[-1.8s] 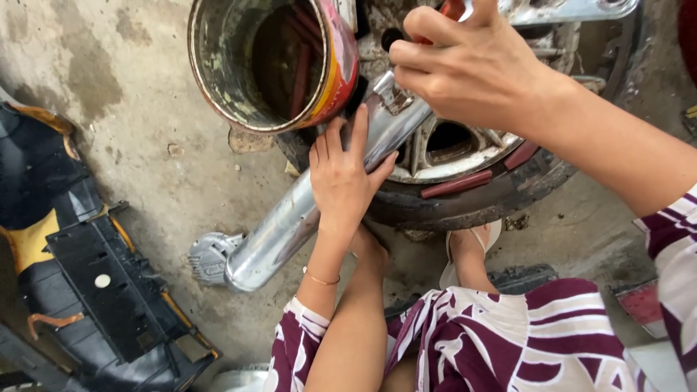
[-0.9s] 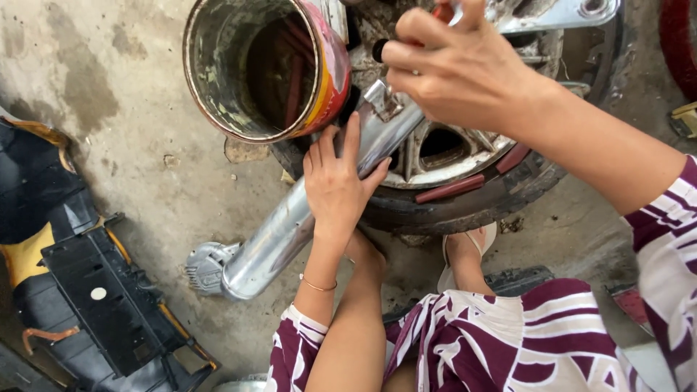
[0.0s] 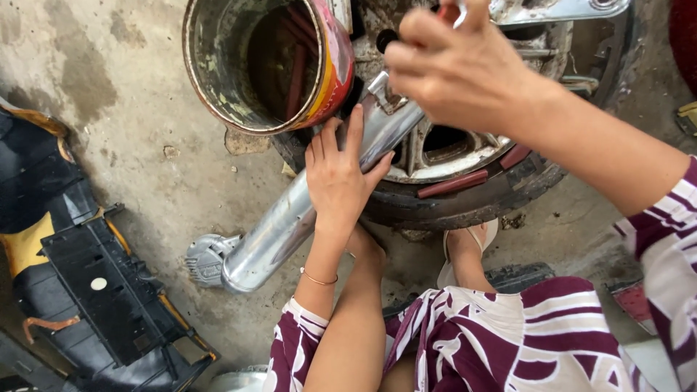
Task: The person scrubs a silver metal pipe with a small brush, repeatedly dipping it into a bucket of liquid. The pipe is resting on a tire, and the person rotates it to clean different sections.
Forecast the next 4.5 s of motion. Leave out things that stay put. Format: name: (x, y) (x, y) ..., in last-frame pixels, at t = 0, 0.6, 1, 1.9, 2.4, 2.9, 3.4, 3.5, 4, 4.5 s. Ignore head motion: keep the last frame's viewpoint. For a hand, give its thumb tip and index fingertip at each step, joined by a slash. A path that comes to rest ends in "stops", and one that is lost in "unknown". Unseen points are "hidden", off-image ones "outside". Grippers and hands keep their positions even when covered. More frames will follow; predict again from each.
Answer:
red-handled screwdriver: (440, 21) (439, 27) (442, 23) (424, 31) (512, 167) stops
maroon sandpaper roll: (453, 184) (453, 184) (453, 184) (453, 184) (453, 184) (423, 183) (392, 100) (374, 97) (388, 109) (398, 101)
right hand: (412, 70)/(413, 73) (409, 55)/(417, 74) (411, 53)/(417, 73) (422, 59)/(424, 59) (500, 178)/(507, 166) (429, 184)/(426, 179) (413, 91)/(395, 84) (394, 93)/(384, 85) (413, 96)/(395, 95) (409, 76)/(411, 86)

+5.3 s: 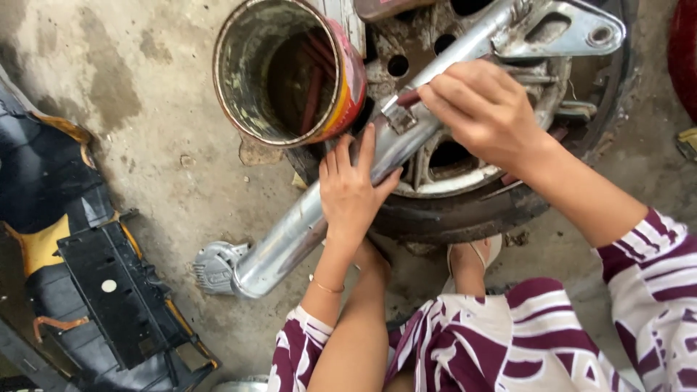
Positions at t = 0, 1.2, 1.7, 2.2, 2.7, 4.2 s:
silver metal exhaust pipe: (402, 134) (401, 130) (400, 130) (410, 132) (414, 134) (416, 135)
red-handled screwdriver: (512, 186) hidden (422, 134) (431, 150) (461, 169) (461, 170)
maroon sandpaper roll: (416, 96) (446, 203) stops
left hand: (400, 165)/(369, 126) (401, 165)/(368, 125) (401, 165)/(369, 125) (406, 170)/(376, 132) (410, 170)/(384, 139) (414, 172)/(388, 143)
right hand: (418, 102)/(425, 92) (497, 160)/(489, 155) (437, 151)/(429, 146) (443, 164)/(433, 159) (460, 162)/(448, 159) (463, 166)/(451, 165)

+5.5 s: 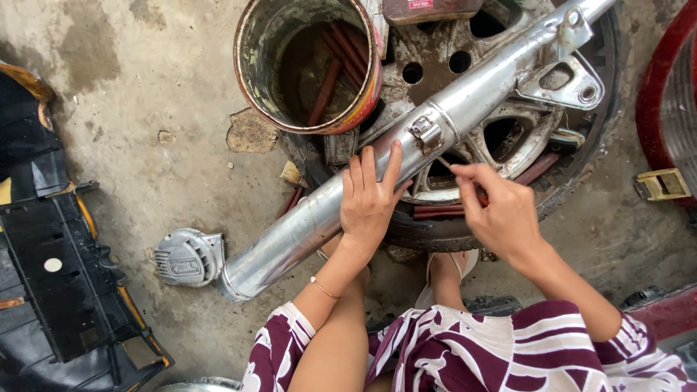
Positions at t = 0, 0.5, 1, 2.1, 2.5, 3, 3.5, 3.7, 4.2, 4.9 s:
silver metal exhaust pipe: (423, 140) (424, 138) (411, 139) (416, 128) (416, 128) (415, 128) (414, 127) (414, 127) (416, 128) (423, 123)
red-handled screwdriver: (468, 185) (517, 159) (351, 44) (493, 91) (460, 110) (456, 108) (450, 109) (449, 113) (454, 116) (455, 128)
left hand: (414, 176)/(395, 142) (415, 176)/(395, 142) (398, 170)/(363, 144) (394, 164)/(364, 139) (394, 161)/(364, 135) (391, 160)/(363, 134) (391, 158)/(363, 134) (393, 158)/(364, 133) (394, 163)/(364, 135) (405, 161)/(408, 111)
right hand: (462, 178)/(454, 174) (495, 132)/(489, 128) (358, 46)/(343, 25) (469, 93)/(486, 87) (445, 102)/(469, 113) (442, 97)/(464, 111) (442, 94)/(468, 114) (437, 106)/(460, 117) (448, 108)/(474, 124) (445, 146)/(457, 150)

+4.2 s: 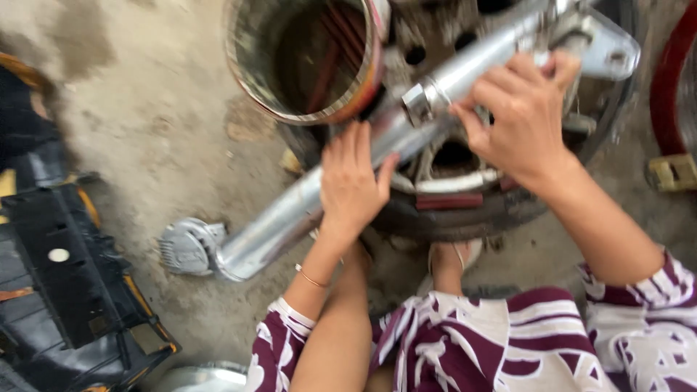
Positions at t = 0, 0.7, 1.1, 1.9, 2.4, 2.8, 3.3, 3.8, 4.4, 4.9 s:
silver metal exhaust pipe: (418, 118) (426, 112) (430, 123) (427, 119) (420, 118) (421, 115) (423, 112) (422, 113) (428, 113) (429, 104)
red-handled screwdriver: (458, 105) (460, 116) (483, 148) (480, 152) (476, 156) (478, 162) (473, 162) (469, 161) (469, 149) (469, 150)
left hand: (396, 154)/(364, 124) (407, 151)/(411, 99) (433, 111)/(398, 109) (422, 120)/(411, 106) (418, 116)/(407, 101) (418, 113)/(407, 98) (417, 111)/(407, 94) (420, 109)/(402, 104) (424, 112)/(408, 100) (422, 107)/(413, 97)
right hand: (452, 96)/(479, 113) (449, 136)/(461, 140) (482, 158)/(473, 133) (467, 148)/(457, 144) (466, 150)/(457, 145) (472, 154)/(459, 150) (465, 154)/(453, 150) (462, 151)/(452, 146) (454, 147)/(447, 139) (453, 150)/(447, 137)

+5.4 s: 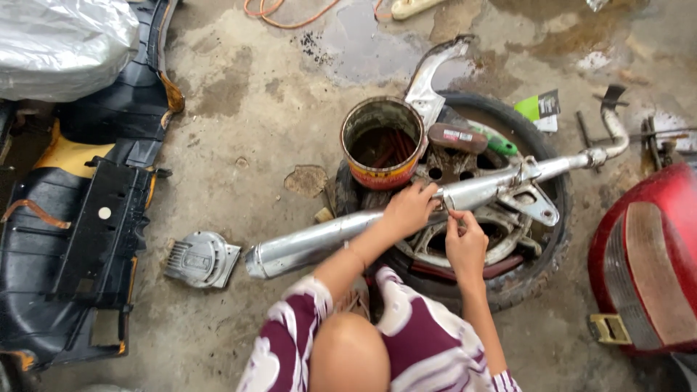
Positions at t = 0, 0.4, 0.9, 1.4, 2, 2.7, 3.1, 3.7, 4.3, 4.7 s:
red-handled screwdriver: (456, 221) (459, 220) (458, 210) (452, 205) (462, 200) (452, 197) (454, 194) (459, 198) (464, 196) (465, 195)
left hand: (438, 201)/(432, 192) (438, 201)/(436, 189) (427, 188)/(428, 183) (432, 189)/(427, 182) (431, 199)/(425, 182) stops
right hand: (449, 220)/(447, 214) (451, 219)/(448, 212) (452, 209)/(448, 203) (445, 203)/(449, 201) (453, 195)/(459, 195) (446, 192)/(448, 194) (446, 192)/(451, 191) (450, 196)/(455, 199) stops

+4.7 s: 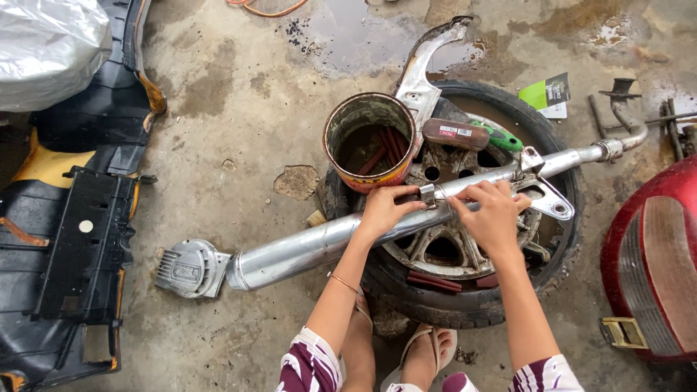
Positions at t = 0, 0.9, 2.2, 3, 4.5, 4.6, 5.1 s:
red-handled screwdriver: (463, 199) (465, 195) (525, 231) (527, 234) (450, 175) stops
right hand: (448, 198)/(456, 201) (453, 196)/(459, 200) (525, 202)/(530, 202) (515, 239)/(533, 250) (449, 170)/(455, 158) (452, 169)/(460, 158) (446, 172)/(453, 162)

